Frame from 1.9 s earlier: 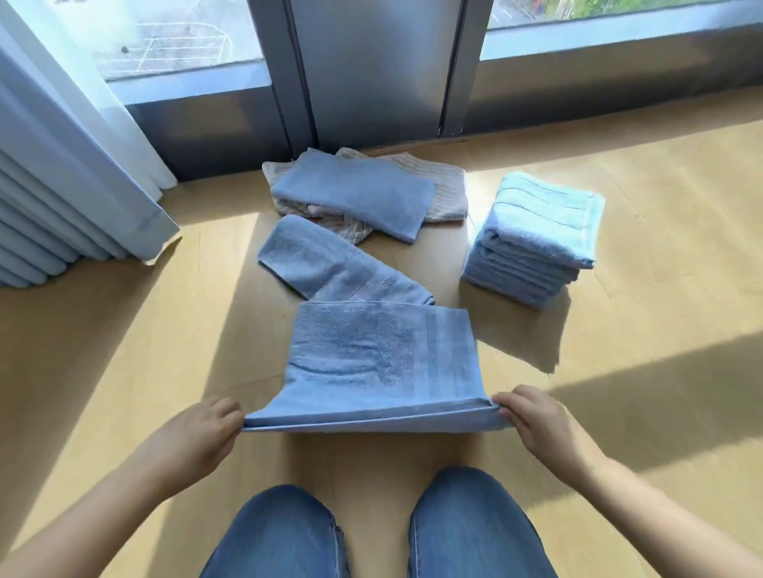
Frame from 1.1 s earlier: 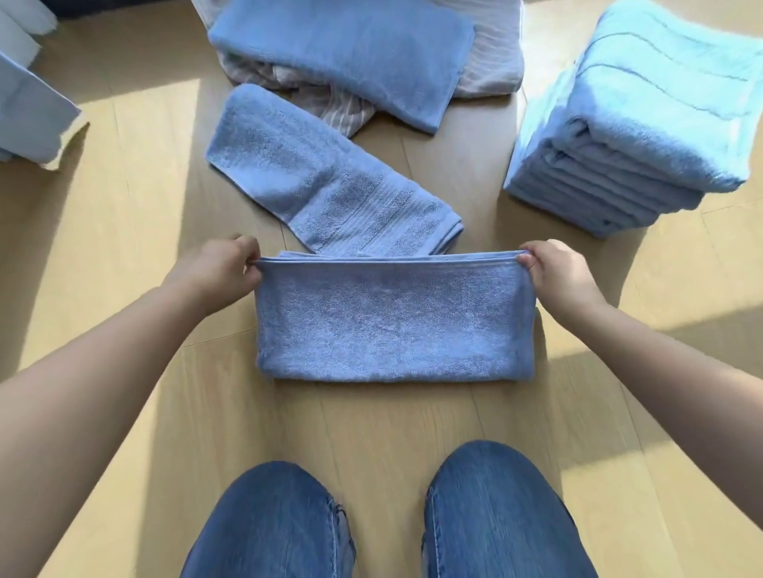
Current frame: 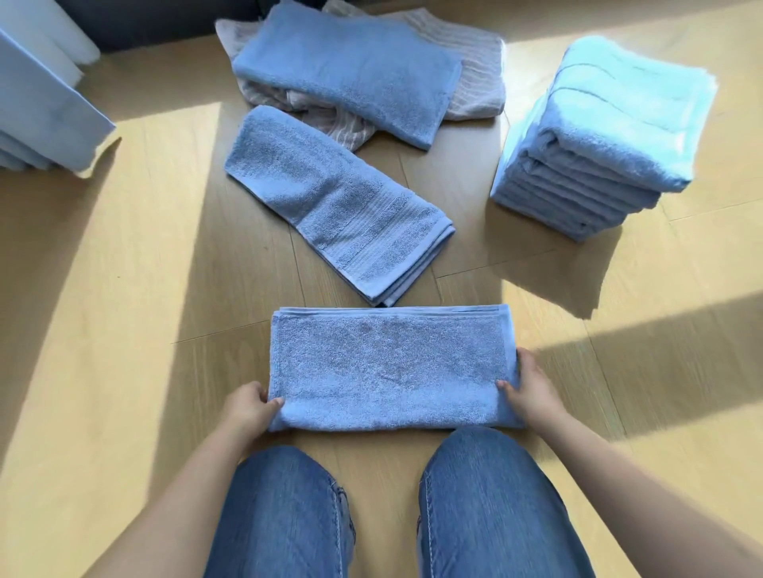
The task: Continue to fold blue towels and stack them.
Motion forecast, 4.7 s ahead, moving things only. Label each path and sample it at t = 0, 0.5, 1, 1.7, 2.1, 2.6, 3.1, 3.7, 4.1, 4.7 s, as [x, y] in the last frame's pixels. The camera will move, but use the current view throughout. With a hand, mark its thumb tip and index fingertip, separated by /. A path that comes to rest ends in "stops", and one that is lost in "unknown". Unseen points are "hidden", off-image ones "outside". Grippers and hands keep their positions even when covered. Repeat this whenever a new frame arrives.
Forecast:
blue terry towel: [393, 368] [388, 371] [380, 364] [402, 352] [409, 357] [407, 355] [433, 355] [438, 362] [432, 362] [427, 341]
left hand: [278, 396]/[263, 405] [289, 386]/[270, 377] [276, 364]/[274, 354] [427, 377]/[425, 338] [466, 399]/[457, 378] [396, 410]/[388, 390] [439, 396]/[433, 341] [451, 384]/[433, 314] [420, 392]/[382, 341] [418, 385]/[387, 349]
right hand: [498, 382]/[513, 353] [480, 363]/[482, 327] [399, 408]/[390, 375] [505, 380]/[495, 350] [512, 380]/[505, 368] [452, 354]/[458, 340] [492, 357]/[502, 327] [464, 366]/[470, 322] [470, 373]/[490, 327] [476, 373]/[498, 319]

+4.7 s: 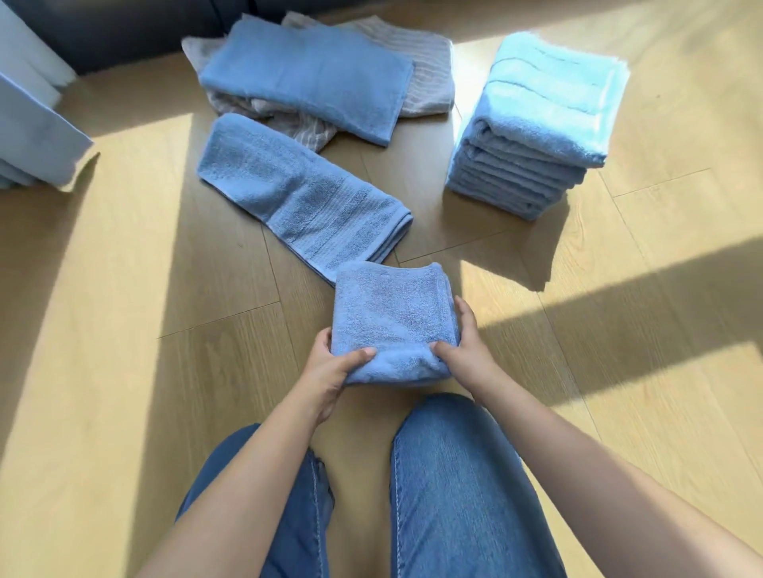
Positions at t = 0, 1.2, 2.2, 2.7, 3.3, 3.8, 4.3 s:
blue terry towel: [393, 323] [560, 74] stops
blue terry towel with woven band: [302, 197] [302, 197] [302, 197] [302, 197] [302, 197] [298, 222] [360, 314]
left hand: [375, 355]/[351, 329] [540, 69]/[517, 33] [328, 198]/[306, 179] [278, 262]/[266, 235] [276, 289]/[272, 267] [287, 314]/[281, 268] [286, 315]/[291, 309]
right hand: [432, 344]/[451, 296] [629, 78]/[661, 33] [573, 132]/[561, 114] [393, 243]/[388, 234] [336, 293]/[337, 271] [358, 297]/[353, 300] [468, 259]/[452, 246]

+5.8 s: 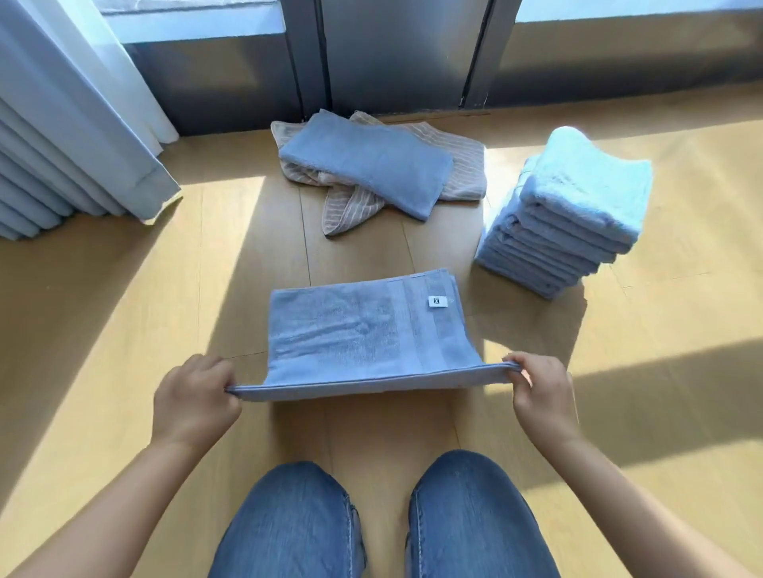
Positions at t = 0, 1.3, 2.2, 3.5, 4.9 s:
blue terry towel with woven band: [372, 340] [367, 354] [366, 350] [365, 342] [421, 333]
left hand: [212, 398]/[219, 404] [265, 356]/[268, 355] [273, 383]/[263, 383] [285, 400]/[276, 398] [500, 367]/[477, 325]
right hand: [515, 374]/[503, 366] [461, 325]/[461, 325] [451, 329]/[458, 336] [374, 381]/[362, 353] [492, 399]/[496, 370]

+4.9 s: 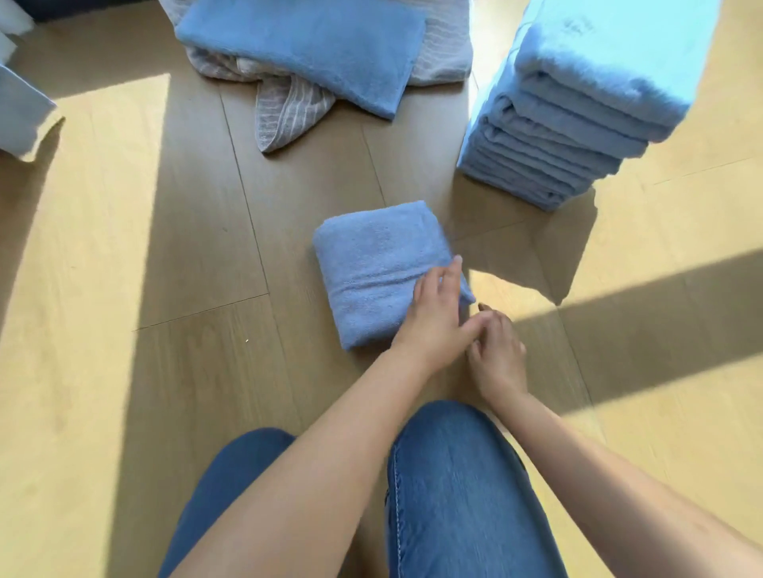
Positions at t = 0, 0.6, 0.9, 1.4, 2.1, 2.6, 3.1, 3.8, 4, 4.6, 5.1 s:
blue terry towel with woven band: [387, 272] [384, 268] [387, 278] [374, 308] outside [572, 62] outside stops
darker blue towel: [310, 42] [310, 42] [310, 42] [310, 42] [310, 42] [310, 42] [310, 42] [310, 42] [310, 42] [310, 42] [294, 33]
left hand: [483, 309]/[455, 257] [345, 337]/[346, 281] [352, 327]/[326, 301] [332, 342]/[326, 339] outside [519, 62]/[530, 67] outside outside outside [199, 42]/[195, 32] [252, 71]/[265, 54]
right hand: [476, 340]/[482, 305] [461, 284]/[455, 271] [436, 290]/[440, 288] [410, 331]/[414, 318] outside [708, 60]/[738, 23] outside outside outside [345, 71]/[352, 48] [366, 119]/[357, 93]

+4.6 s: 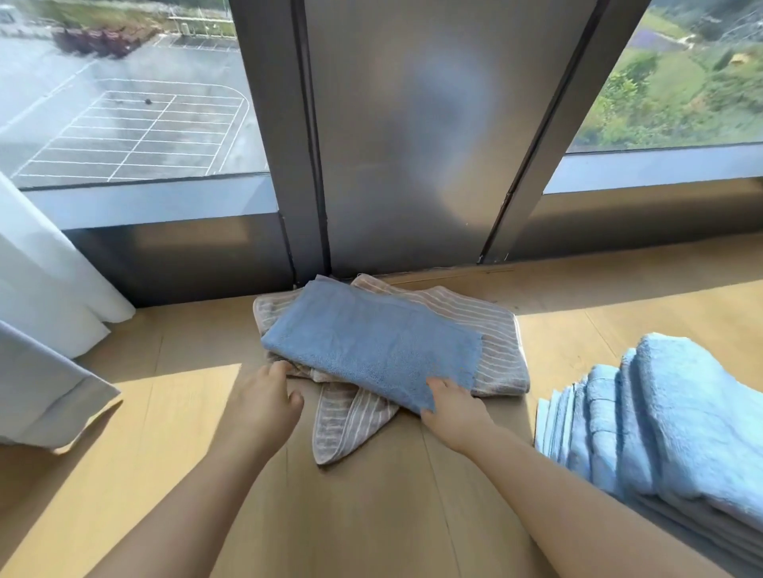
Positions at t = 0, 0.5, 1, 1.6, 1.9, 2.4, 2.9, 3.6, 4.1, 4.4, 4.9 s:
darker blue towel: [373, 342] [369, 344] [346, 432] outside outside outside outside outside outside outside outside
gray striped towel bundle: [489, 340] [489, 340] [463, 367] outside [400, 573] stops
left hand: [292, 383]/[288, 366] [323, 373]/[337, 355] [299, 527]/[313, 508] outside outside outside outside outside outside outside outside
right hand: [423, 404]/[426, 374] [429, 425]/[419, 394] [435, 489]/[425, 472] outside outside outside outside outside outside outside outside

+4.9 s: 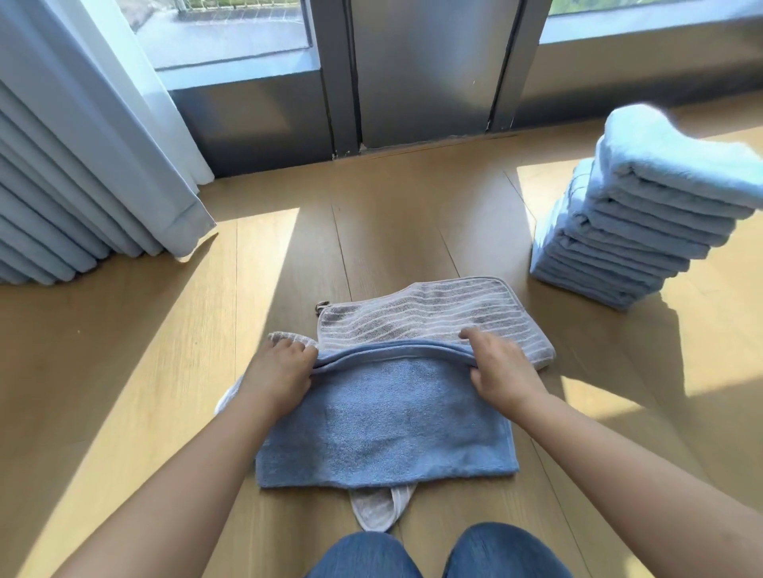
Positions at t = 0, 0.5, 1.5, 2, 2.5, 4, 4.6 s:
darker blue towel: [387, 415] [381, 413] [371, 253] [372, 192] [389, 292] [455, 233] [429, 445]
left hand: [307, 363]/[307, 350] [312, 446]/[317, 432] [308, 287]/[312, 277] [176, 166]/[206, 148] [97, 9]/[103, 25] [159, 131]/[173, 139] [292, 488]/[281, 495]
right hand: [474, 365]/[461, 340] [467, 435]/[452, 417] [457, 266]/[450, 268] [507, 157]/[514, 178] outside/[711, 39] outside/[725, 64] [581, 488]/[555, 478]

